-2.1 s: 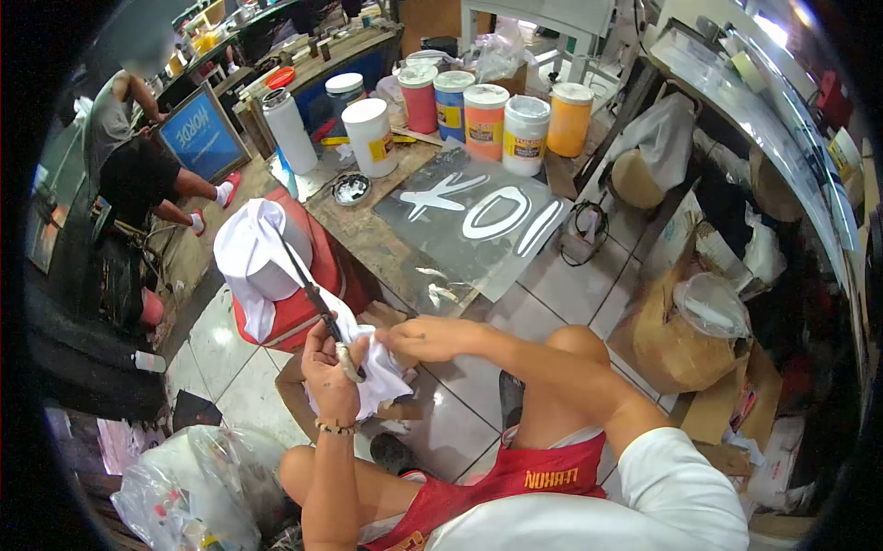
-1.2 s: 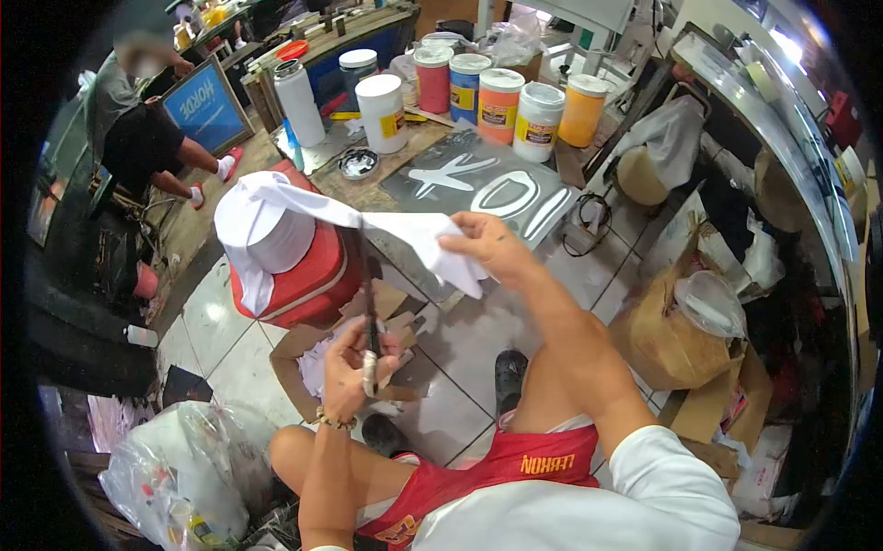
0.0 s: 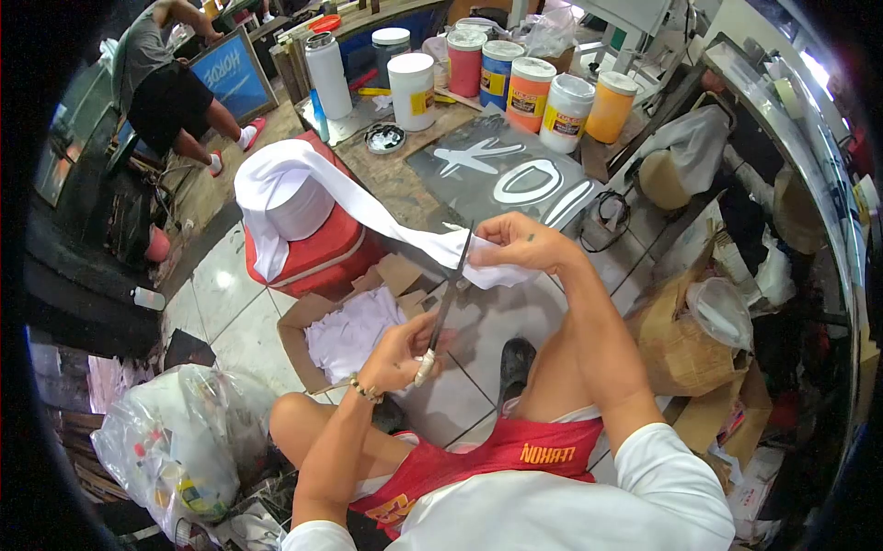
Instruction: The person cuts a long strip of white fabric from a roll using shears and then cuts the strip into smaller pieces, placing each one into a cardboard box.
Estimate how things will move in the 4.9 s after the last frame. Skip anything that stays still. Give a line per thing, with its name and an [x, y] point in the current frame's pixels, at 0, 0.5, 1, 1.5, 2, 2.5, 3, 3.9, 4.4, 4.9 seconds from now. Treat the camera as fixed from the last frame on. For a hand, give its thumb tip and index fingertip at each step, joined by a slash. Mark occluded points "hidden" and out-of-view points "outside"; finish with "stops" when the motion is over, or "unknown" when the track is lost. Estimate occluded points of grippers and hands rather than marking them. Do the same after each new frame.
large metal shears: [444, 306] [442, 304] [444, 303] [433, 303] [426, 298] [427, 294] [378, 281] [293, 271] [424, 307] [435, 286]
long white fabric strip: [373, 214] [368, 217] [365, 208] [350, 211] [346, 213] [348, 216] [340, 209] [345, 220] [366, 213] [365, 214]
left hand: [442, 364]/[445, 309] [443, 360]/[441, 300] [444, 357]/[444, 310] [445, 369]/[444, 305] [436, 348]/[437, 297] [416, 319]/[433, 304] [413, 315]/[387, 277] [308, 312]/[288, 288] [428, 370]/[429, 317] [442, 348]/[445, 301]
right hand: [472, 257]/[469, 255] [462, 280]/[458, 273] [467, 251]/[459, 239] [445, 264]/[442, 256] [437, 268]/[433, 260] [442, 269]/[432, 255] [420, 281]/[426, 270] [440, 216]/[449, 203] [479, 189]/[499, 181] [486, 217]/[487, 214]

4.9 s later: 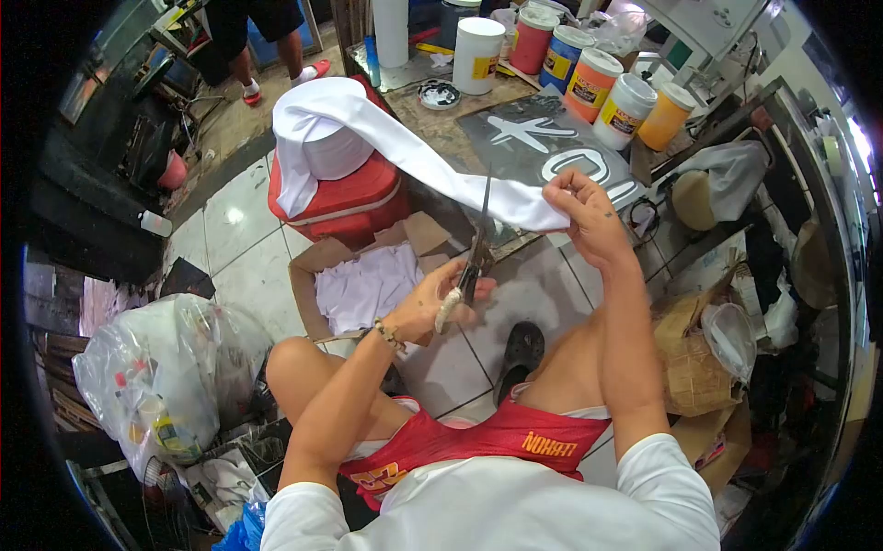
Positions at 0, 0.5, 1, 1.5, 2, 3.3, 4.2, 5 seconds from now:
large metal shears: [477, 249] [474, 264] [481, 266] [473, 267] [472, 259] [319, 220] [462, 252] [476, 264]
long white fabric strip: [421, 160] [429, 153] [418, 163] [408, 159] [408, 157] [389, 164] [410, 164] [385, 236]
left hand: [476, 314]/[483, 267] [460, 313]/[471, 277] [469, 336]/[479, 266] [467, 327]/[476, 266] [469, 323]/[475, 268] [311, 267]/[303, 238] [466, 315]/[467, 253] [469, 339]/[480, 273]
right hand: [548, 189]/[547, 187] [512, 216]/[505, 216] [512, 230]/[502, 221] [496, 221]/[474, 212] [491, 227]/[468, 219] [486, 200]/[495, 168] [535, 202]/[548, 188] [510, 208]/[502, 203]

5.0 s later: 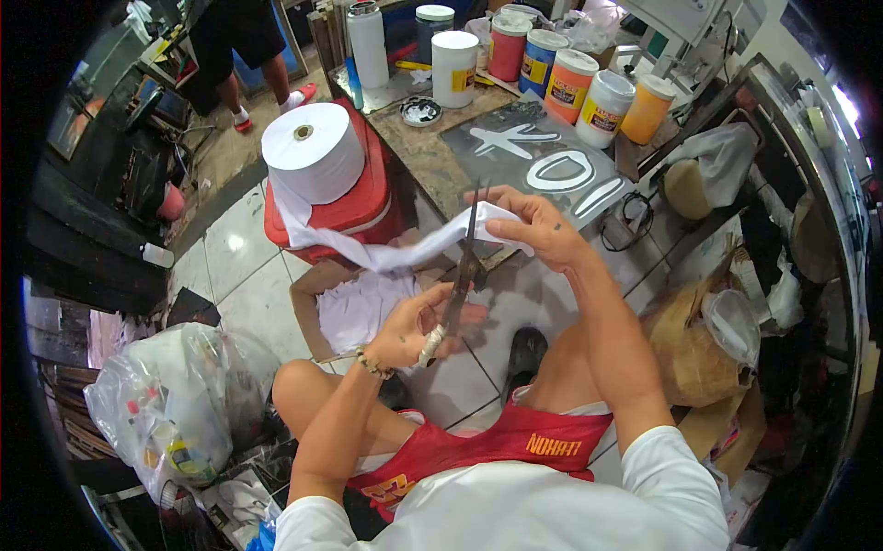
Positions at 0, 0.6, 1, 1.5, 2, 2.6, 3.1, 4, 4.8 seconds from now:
large metal shears: [464, 275] [465, 276] [458, 277] [398, 247] [325, 228] [439, 298] [439, 266] [462, 289] [457, 288]
long white fabric strip: [373, 256] [357, 251] [352, 257] [325, 249] [352, 278] [379, 267] [369, 267] [373, 266] [348, 248]
left hand: [461, 349]/[469, 284] [466, 353]/[478, 286] [459, 325]/[466, 278] [432, 294]/[409, 246] [329, 282]/[317, 250] [438, 355]/[456, 295] [449, 334]/[454, 277] [457, 364]/[471, 289] [462, 352]/[466, 285]
right hand: [489, 220]/[482, 215] [478, 236]/[459, 231] [468, 245]/[450, 245] [442, 267]/[428, 257] [445, 254]/[438, 210] [491, 194]/[492, 185] [508, 219]/[509, 208] [481, 235]/[460, 217] [469, 253]/[448, 247]

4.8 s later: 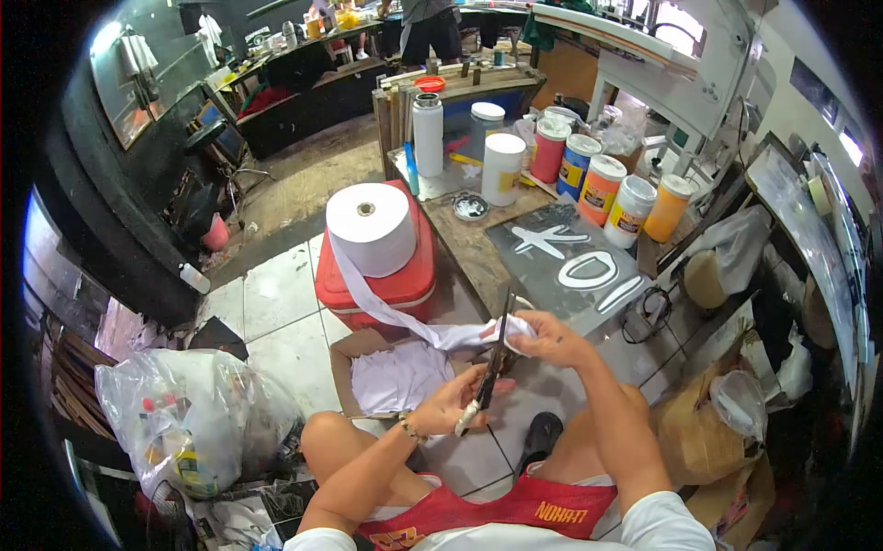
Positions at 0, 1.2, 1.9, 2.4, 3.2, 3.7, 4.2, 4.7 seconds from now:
large metal shears: [494, 366] [487, 363] [462, 327] [378, 304] [482, 333] [488, 340] [495, 366] [385, 293]
long white fabric strip: [407, 321] [406, 327] [400, 325] [394, 327] [411, 330] [421, 323] [427, 316] [424, 323]
left hand: [493, 419]/[501, 365] [490, 409]/[494, 367] [485, 380]/[469, 339] [377, 348]/[370, 322] [468, 386]/[460, 351] [432, 396]/[480, 367] [440, 423]/[500, 395] [413, 321]/[391, 301]
right hand: [508, 338]/[491, 332] [501, 338]/[487, 332] [481, 351]/[472, 346] [468, 344]/[458, 334] [500, 317]/[476, 307] [511, 309]/[492, 304] [515, 328]/[495, 313] [513, 322]/[508, 307]

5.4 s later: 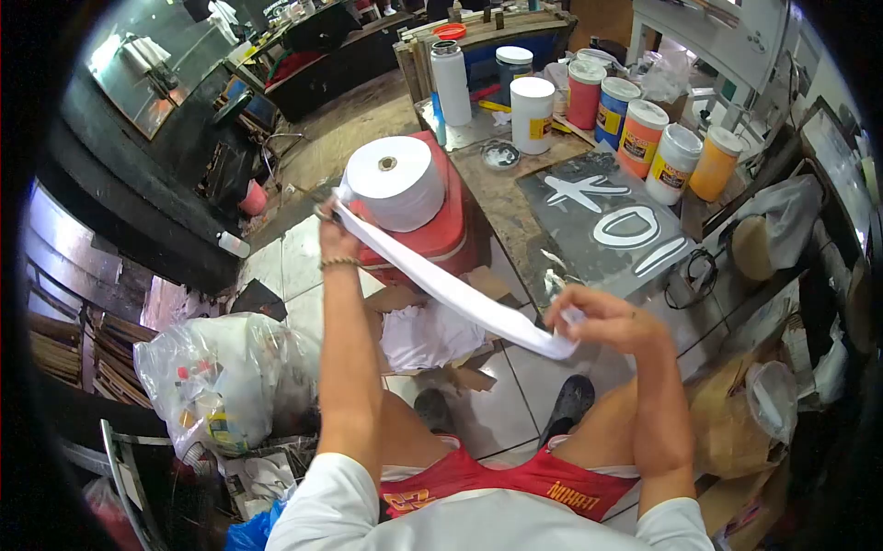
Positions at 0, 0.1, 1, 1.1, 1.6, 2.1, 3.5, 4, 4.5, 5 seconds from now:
large metal shears: [331, 209] [315, 177] [246, 138] [237, 165] [296, 29] [438, 192] [426, 184] [269, 212] [269, 66] [356, 93]
long white fabric strip: [441, 287] [436, 255] [529, 202] [524, 229] [454, 230] [480, 278] [482, 262] [402, 308] [383, 194] [388, 232]
left hand: [328, 195]/[337, 195] [320, 160]/[324, 159] [253, 117]/[256, 117] [241, 147]/[239, 148] [307, 31]/[305, 20] [472, 233]/[449, 188] [451, 237]/[442, 198] [281, 194]/[288, 190] [285, 56]/[274, 52] [370, 119]/[350, 101]
right hand: [567, 332]/[552, 313] [536, 322]/[536, 295] [767, 340]/[753, 306] [783, 326]/[773, 282] [699, 221]/[693, 222] [453, 349]/[467, 300] [469, 312]/[473, 275] [527, 420]/[516, 408] [403, 299]/[403, 302] [402, 332]/[417, 321]

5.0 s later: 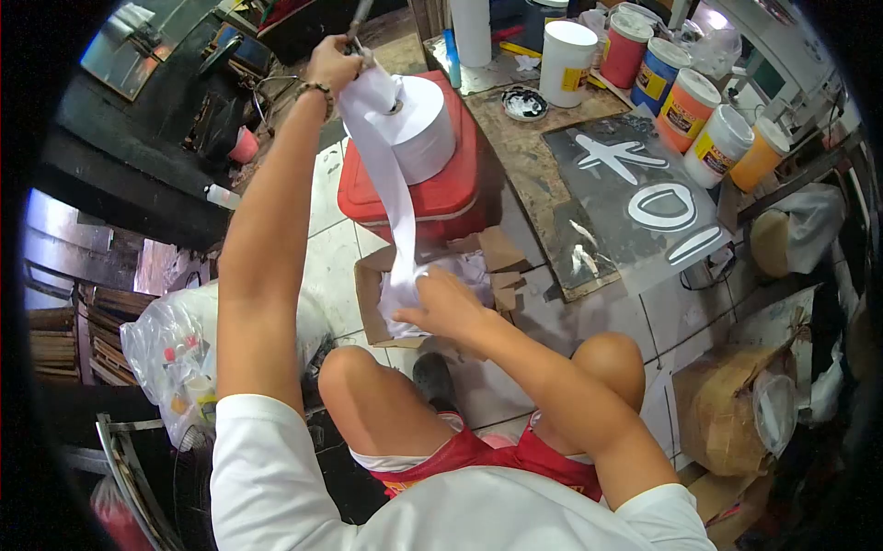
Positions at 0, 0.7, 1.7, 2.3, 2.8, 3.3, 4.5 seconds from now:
large metal shears: [356, 25] [367, 60] [292, 172] [291, 176] [292, 183] [489, 296] [547, 316]
long white fabric strip: [392, 193] [386, 257] [386, 240] [379, 248] [403, 294] [412, 307] [463, 304]
left hand: [372, 56]/[348, 35] [365, 67]/[341, 30] [311, 203]/[299, 184] [316, 211]/[295, 185] [312, 240]/[321, 195] [491, 357]/[503, 313] [534, 386]/[547, 323]
right hand: [406, 310]/[423, 296] [469, 245]/[467, 228] [443, 273]/[450, 258] [406, 261]/[428, 239] [479, 233]/[470, 198] [569, 226]/[560, 171] [587, 263]/[578, 253]

